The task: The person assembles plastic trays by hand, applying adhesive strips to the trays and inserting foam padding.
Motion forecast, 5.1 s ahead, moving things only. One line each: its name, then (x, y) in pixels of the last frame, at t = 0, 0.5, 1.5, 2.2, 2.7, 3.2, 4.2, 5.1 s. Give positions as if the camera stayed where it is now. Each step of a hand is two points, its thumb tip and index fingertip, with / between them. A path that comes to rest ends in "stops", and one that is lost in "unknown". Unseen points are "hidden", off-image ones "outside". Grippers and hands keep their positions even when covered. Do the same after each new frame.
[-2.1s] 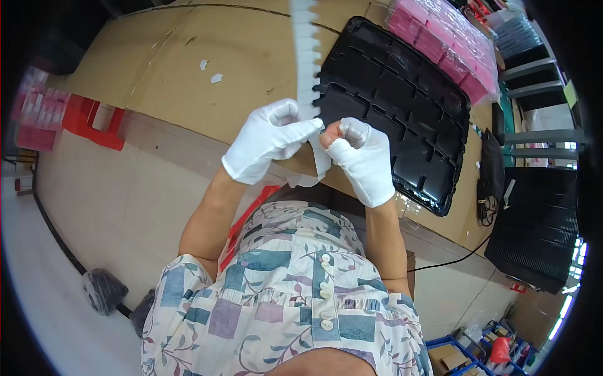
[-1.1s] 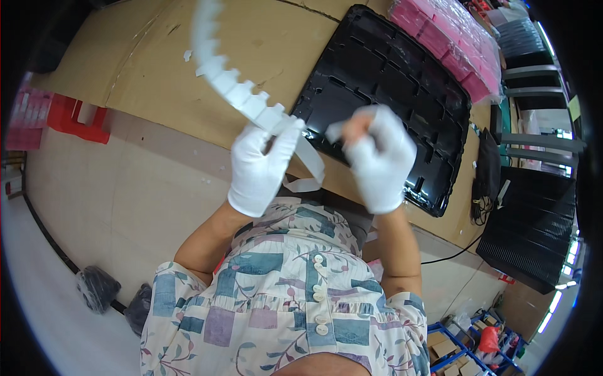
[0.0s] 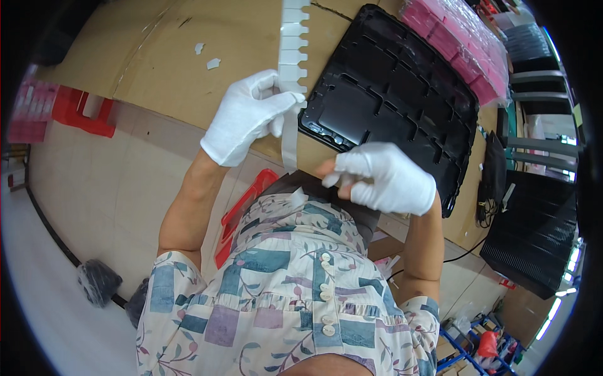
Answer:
long white strip of adhesive tabs: (292, 38) (360, 52) (322, 53) (170, 53) (268, 38) (284, 19) outside outside
small white adhesive tab: hidden hidden hidden hidden hidden (355, 114) (369, 33) (376, 26)
left hand: (295, 95)/(302, 95) (316, 128)/(320, 120) (320, 125)/(310, 119) (305, 130)/(301, 129) (332, 118)/(330, 113) (349, 98)/(340, 80) (343, 68)/(342, 67) (382, 65)/(376, 72)
right hand: (340, 170)/(340, 170) (355, 116)/(355, 129) (339, 98)/(342, 90) (359, 158)/(349, 150) (351, 126)/(349, 123) (363, 121)/(369, 122) (376, 24)/(380, 25) (392, 90)/(400, 91)

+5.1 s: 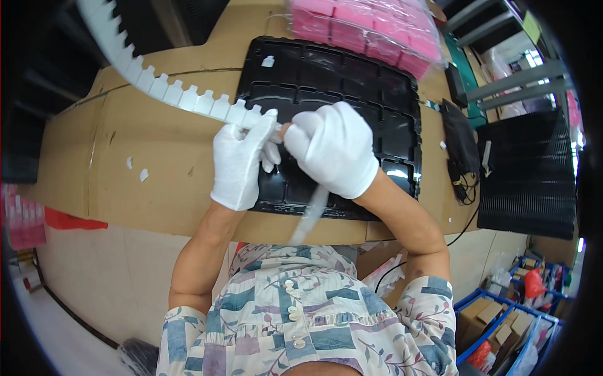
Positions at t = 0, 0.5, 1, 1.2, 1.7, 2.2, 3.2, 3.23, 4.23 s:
long white strip of adhesive tabs: (155, 86) (229, 46) (216, 51) (229, 56) (257, 70) (263, 80) (137, 135) stops
small white adhesive tab: hidden hidden hidden hidden (331, 147) (405, 174) (394, 188) (395, 187) hidden
left hand: (273, 116)/(275, 122) (318, 138)/(316, 138) (312, 135)/(317, 136) (319, 131)/(316, 123) (324, 134)/(330, 136) (294, 177)/(295, 176) (279, 186)/(286, 163) (288, 188)/(295, 166) (300, 195)/(307, 171)
right hand: (292, 138)/(300, 136) (408, 93)/(410, 94) (402, 88)/(403, 85) (365, 115)/(366, 108) (338, 152)/(342, 145) (412, 175)/(416, 172) (400, 187)/(406, 188) (400, 183)/(408, 184) (425, 114)/(419, 109)

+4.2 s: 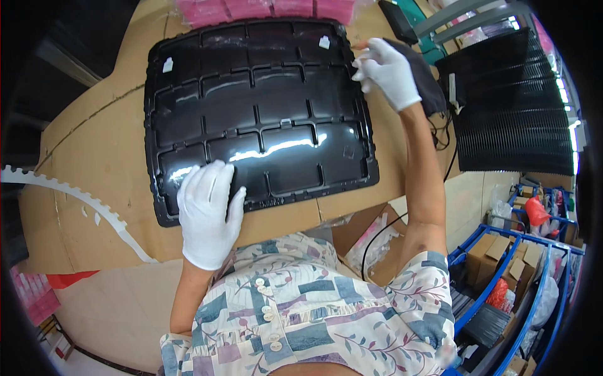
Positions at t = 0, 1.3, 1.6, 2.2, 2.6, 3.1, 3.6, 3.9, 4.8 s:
small white adhesive tab: (324, 42) (325, 45) (349, 24) hidden hidden hidden hidden hidden hidden
left hand: (234, 192)/(228, 167) (240, 196)/(232, 170) (242, 195)/(234, 170) (205, 203)/(191, 184) (177, 205)/(156, 185) (175, 205)/(155, 185) (116, 169)/(112, 149) (130, 172)/(121, 154) (159, 159)/(150, 137)
right hand: (362, 58)/(354, 56) (332, 42)/(333, 40) (352, 29)/(350, 30) (183, 55)/(188, 54) (183, 59)/(184, 57) (410, 147)/(407, 148) (409, 240)/(408, 243) (424, 233)/(428, 227) outside

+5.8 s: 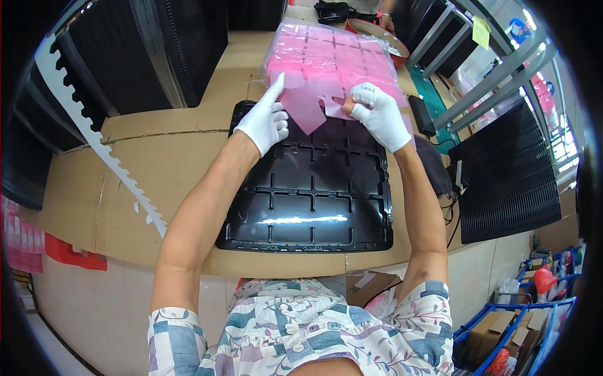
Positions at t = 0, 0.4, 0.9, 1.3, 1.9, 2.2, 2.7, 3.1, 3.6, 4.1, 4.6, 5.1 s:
pink foam sheet with cross slots: (334, 80) (337, 85) (320, 131) (313, 157) (309, 173) stops
left hand: (281, 78)/(291, 107) (282, 82)/(290, 81) (260, 153)/(263, 154) (243, 182)/(232, 162) (238, 211)/(229, 182) (235, 211)/(225, 184) (239, 212)/(231, 187) (233, 212)/(225, 187) (232, 211)/(225, 187) (228, 209)/(227, 188) (274, 255)/(253, 209) (315, 193)/(298, 158)
right hand: (346, 108)/(350, 105) (318, 154)/(321, 137) (408, 164)/(385, 166) (384, 192)/(383, 196) (382, 218)/(388, 202) (380, 217)/(384, 200) (384, 217)/(387, 201) (383, 217)/(385, 203) (382, 218)/(383, 206) (381, 222)/(385, 206) (364, 254)/(377, 219) (358, 177)/(367, 159)

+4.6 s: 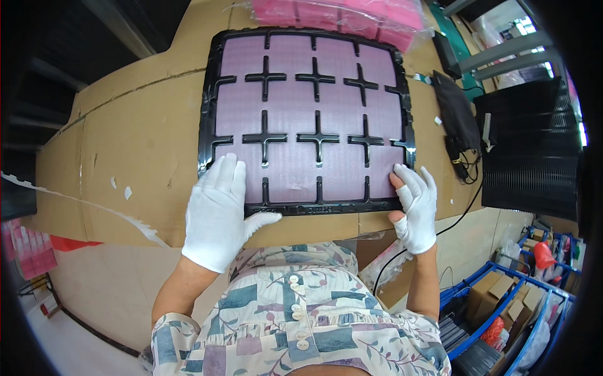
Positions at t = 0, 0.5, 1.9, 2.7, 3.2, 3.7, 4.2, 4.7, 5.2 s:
long white strip of adhesive tabs: (85, 203) (85, 203) (85, 203) (85, 203) (85, 203) (85, 203) (85, 203) (114, 153) (147, 140)
black plastic tray: (312, 111) (312, 111) (307, 109) (516, 164) hidden hidden hidden hidden hidden
pink foam sheet with cross slots: (312, 109) (312, 109) (307, 106) (517, 154) hidden hidden hidden hidden hidden
left hand: (273, 217)/(243, 162) (320, 137)/(297, 93) (219, 144)/(200, 130) (353, 170)/(367, 89) unknown
right hand: (381, 214)/(396, 170) (374, 117)/(385, 94) (298, 211)/(300, 196) (421, 306)/(431, 305) unknown

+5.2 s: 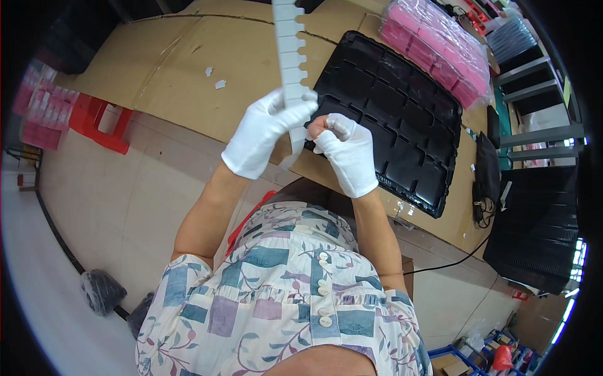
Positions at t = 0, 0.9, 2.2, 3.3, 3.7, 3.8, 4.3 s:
long white strip of adhesive tabs: (289, 52) (285, 50) (332, 50) (304, 43) (300, 37) (264, 35) (331, 34)
small white adhesive tab: hidden hidden hidden (366, 77) (363, 57) (359, 58) (366, 57)
left hand: (297, 102)/(306, 96) (285, 129)/(278, 130) (328, 121)/(314, 127) (304, 166)/(302, 155) (302, 176)/(302, 164) (300, 176)/(300, 161) (320, 164)/(314, 162)
right hand: (312, 129)/(308, 130) (349, 115)/(349, 117) (331, 131)/(334, 135) (377, 82)/(379, 82) (369, 52)/(367, 52) (365, 53)/(364, 55) (362, 45)/(367, 48)

